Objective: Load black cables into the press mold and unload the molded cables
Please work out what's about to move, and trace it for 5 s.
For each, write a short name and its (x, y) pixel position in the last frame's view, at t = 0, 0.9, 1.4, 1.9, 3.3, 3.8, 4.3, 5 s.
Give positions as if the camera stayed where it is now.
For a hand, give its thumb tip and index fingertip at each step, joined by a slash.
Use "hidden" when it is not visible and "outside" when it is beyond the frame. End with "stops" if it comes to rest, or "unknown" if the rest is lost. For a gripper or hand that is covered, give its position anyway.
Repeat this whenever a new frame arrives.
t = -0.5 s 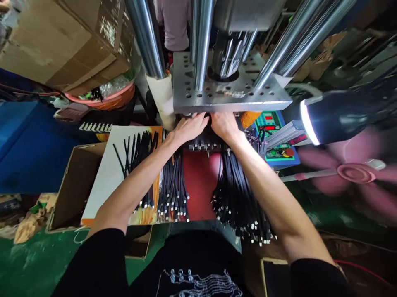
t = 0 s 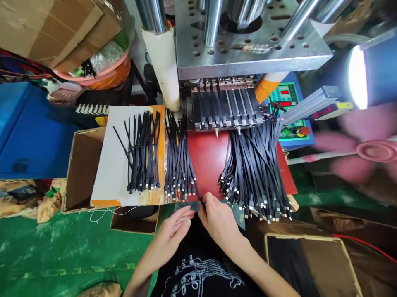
pair of flat black cables: (194, 205) (242, 197) (224, 185) (219, 168) (235, 103) (226, 109) (238, 103) (238, 103)
pair of flat black cables: hidden hidden hidden hidden hidden hidden (189, 166) (233, 220)
left hand: (192, 217)/(194, 207) (239, 219)/(242, 234) (232, 171)/(237, 176) (230, 143)/(233, 150) (240, 131)/(239, 110) (231, 88)/(230, 87) (187, 216)/(190, 209) (238, 209)/(237, 215)
right hand: (204, 208)/(202, 210) (239, 227)/(226, 219) (223, 187)/(212, 191) (208, 182)/(215, 194) (246, 106)/(234, 104) (242, 78)/(230, 76) (197, 191)/(196, 191) (229, 235)/(226, 251)

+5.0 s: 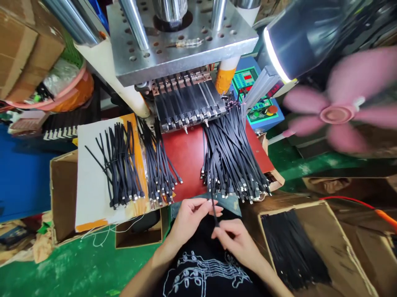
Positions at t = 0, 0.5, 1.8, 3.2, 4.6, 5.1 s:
pair of flat black cables: (215, 211) (215, 185) (196, 146) (209, 96) hidden hidden
left hand: (214, 200)/(218, 206) (209, 209)/(214, 207) (195, 106)/(188, 115) (211, 98)/(203, 85) (176, 200)/(179, 208) (176, 200)/(180, 206)
right hand: (213, 226)/(215, 243) (209, 185)/(205, 198) (197, 168)/(212, 178) (218, 93)/(204, 88) unknown

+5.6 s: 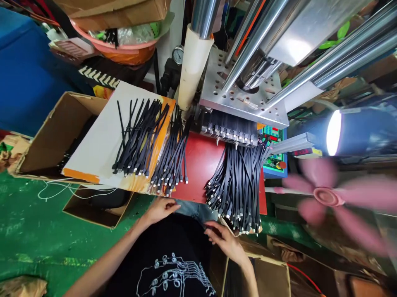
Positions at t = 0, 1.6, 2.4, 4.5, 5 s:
left hand: (179, 205)/(175, 212) (179, 199)/(180, 202) (179, 199)/(180, 197) (179, 197)/(178, 198) (204, 216)/(206, 220)
right hand: (204, 226)/(202, 226) (227, 130)/(225, 127) (229, 137)/(223, 130) (267, 177)/(260, 177) (268, 179)/(260, 177)

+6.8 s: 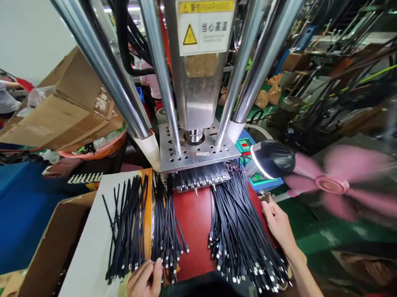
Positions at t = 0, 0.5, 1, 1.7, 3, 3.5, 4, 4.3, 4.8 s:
bunch of molded black cables: (201, 175) (201, 175) (203, 198) (210, 270) (129, 228) (129, 229) hidden hidden hidden
pair of flat black cables: hidden hidden hidden hidden hidden (184, 250) (202, 237) (211, 277) (199, 255)
left hand: (158, 260)/(160, 273) (155, 262)/(158, 282) (154, 272)/(160, 292) outside unknown

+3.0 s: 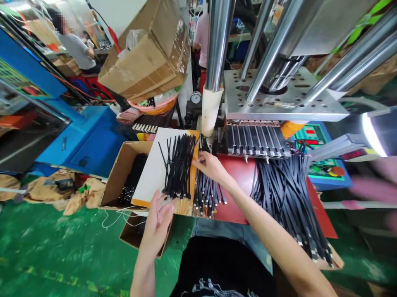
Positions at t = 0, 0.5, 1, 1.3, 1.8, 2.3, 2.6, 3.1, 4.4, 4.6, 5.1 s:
pair of flat black cables: hidden (223, 198) (251, 192) (267, 214) (260, 196) (262, 190) (251, 182) (246, 143) (239, 133) stops
right hand: (195, 164)/(196, 161) (233, 226)/(231, 226) (260, 213)/(262, 223) (258, 264)/(263, 270) (250, 203)/(244, 212) (255, 195)/(243, 192) (241, 184)/(242, 194) (244, 156)/(254, 167) (244, 130)/(238, 126) (246, 128)/(238, 125) (250, 149)/(237, 143)

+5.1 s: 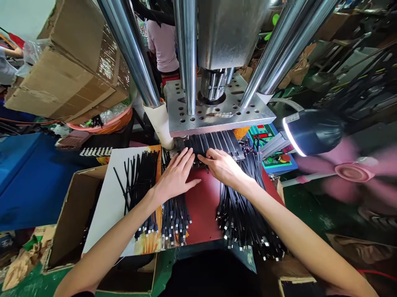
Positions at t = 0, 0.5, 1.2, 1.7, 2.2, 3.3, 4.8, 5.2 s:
pair of flat black cables: hidden hidden (184, 197) (219, 195) (219, 210) (209, 221) (205, 146) (204, 145)
left hand: (199, 179)/(197, 155) (193, 135)/(193, 135) (193, 204)/(186, 213) (232, 212)/(228, 224) (220, 261)/(212, 281) (218, 205)/(215, 215) (206, 161)/(210, 157) (212, 171)/(211, 157)
right hand: (208, 161)/(196, 156) (197, 132)/(193, 131) (236, 198)/(239, 205) (238, 205)/(241, 216) (212, 217)/(216, 232) (201, 225)/(212, 241) (202, 142)/(209, 145) (207, 140)/(208, 141)

